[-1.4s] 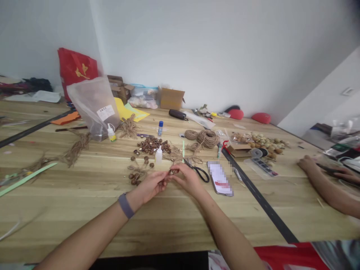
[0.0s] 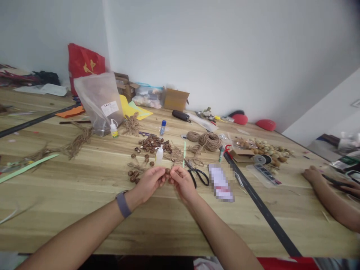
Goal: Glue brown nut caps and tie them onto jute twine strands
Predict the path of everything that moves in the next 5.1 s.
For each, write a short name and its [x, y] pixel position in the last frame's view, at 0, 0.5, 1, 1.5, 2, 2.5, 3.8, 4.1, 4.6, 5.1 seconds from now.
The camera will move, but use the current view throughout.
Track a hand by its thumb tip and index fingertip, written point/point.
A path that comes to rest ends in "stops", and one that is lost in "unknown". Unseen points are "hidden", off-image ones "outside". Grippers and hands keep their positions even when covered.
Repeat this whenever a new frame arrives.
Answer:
left hand: [169, 170]/[167, 175] [169, 172]/[166, 175] [168, 175]/[168, 173] [168, 171]/[167, 171] [167, 171]/[169, 176] [168, 173]/[172, 173] [169, 175]/[166, 170] [169, 177]/[166, 169] [169, 175]/[167, 167] [170, 175]/[163, 170]
right hand: [170, 172]/[172, 174] [171, 169]/[173, 172] [167, 174]/[167, 170] [160, 182]/[160, 180] [160, 181]/[161, 178] [163, 178]/[164, 175] [169, 176]/[168, 175] [170, 176]/[168, 174] stops

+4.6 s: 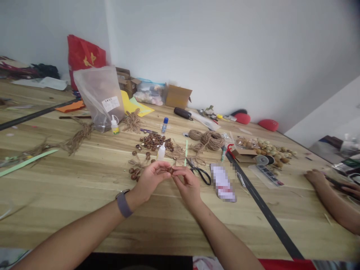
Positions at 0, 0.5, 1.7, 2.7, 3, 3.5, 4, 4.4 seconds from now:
right hand: [174, 174]/[172, 176] [174, 175]/[172, 174] [176, 178]/[171, 179] [171, 175]/[169, 170] [172, 174]/[171, 170] [172, 175]/[170, 172] [171, 175]/[170, 168] [170, 174]/[169, 167]

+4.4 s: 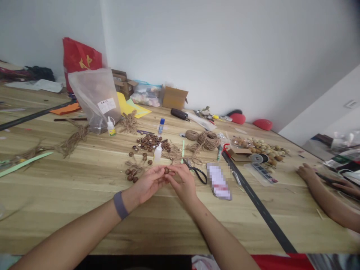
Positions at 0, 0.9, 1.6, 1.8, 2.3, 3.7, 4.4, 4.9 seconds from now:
left hand: [167, 169]/[170, 168] [167, 170]/[169, 166] [169, 174]/[168, 169] [169, 175]/[169, 169] [169, 175]/[168, 169] [171, 177]/[169, 171] [163, 165]/[164, 168] [167, 171]/[169, 171]

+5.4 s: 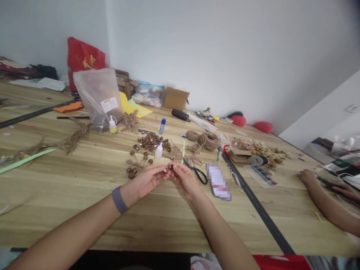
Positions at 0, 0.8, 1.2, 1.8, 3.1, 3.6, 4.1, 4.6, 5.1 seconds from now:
black-handled scissors: [193, 170] [193, 170] [188, 170] [197, 164] [174, 176] [174, 176] [171, 178] stops
left hand: [167, 168]/[171, 166] [172, 174]/[171, 171] [167, 171]/[167, 170] [166, 170]/[167, 166] [166, 167]/[164, 167] [167, 166]/[165, 168] [165, 169]/[163, 175] stops
right hand: [173, 166]/[169, 165] [167, 170]/[171, 172] [189, 175]/[191, 171] [192, 168]/[195, 156] [166, 177]/[168, 170] [166, 176]/[170, 173] [166, 177]/[169, 173] [162, 183]/[168, 180] [162, 182]/[166, 178]

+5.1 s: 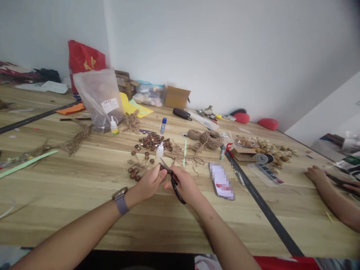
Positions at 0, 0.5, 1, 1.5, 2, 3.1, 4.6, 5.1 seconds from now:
black-handled scissors: [173, 178] [173, 178] [173, 180] [176, 179] [174, 179] [175, 182] [178, 175] [189, 165]
left hand: [166, 169]/[163, 177] [167, 171]/[162, 180] [167, 173]/[162, 182] [168, 175]/[162, 185] [170, 177]/[166, 184] [168, 179]/[163, 187] [168, 175]/[162, 186] [166, 185]/[160, 192]
right hand: [163, 182]/[168, 177] [162, 185]/[168, 176] [161, 183]/[169, 180] [162, 185]/[170, 180] [162, 188]/[168, 178] [163, 186]/[171, 182] [170, 174]/[174, 169] [190, 167]/[193, 156]

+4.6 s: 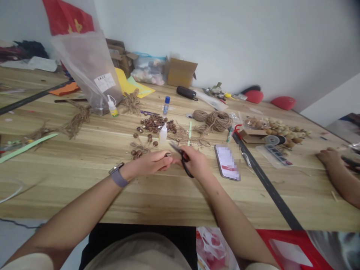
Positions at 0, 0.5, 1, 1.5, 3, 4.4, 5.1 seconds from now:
black-handled scissors: [183, 157] [194, 147] [192, 149] [192, 150] [195, 147] stops
white glue bottle: [163, 133] [163, 133] [163, 133] [163, 133] [173, 149] [172, 153] [174, 151]
brown nut cap: [168, 155] hidden hidden hidden [152, 142] [154, 141] hidden
left hand: [172, 158]/[166, 169] [171, 166]/[165, 174] [168, 176]/[166, 175] [170, 172]/[169, 176] [164, 140]/[165, 138] [164, 141]/[163, 142] [163, 137]/[163, 140]
right hand: [174, 157]/[178, 151] [195, 149]/[198, 138] [194, 151]/[195, 144] [190, 142]/[189, 140] [174, 155]/[170, 146] [174, 159]/[168, 152] [175, 158]/[170, 150]

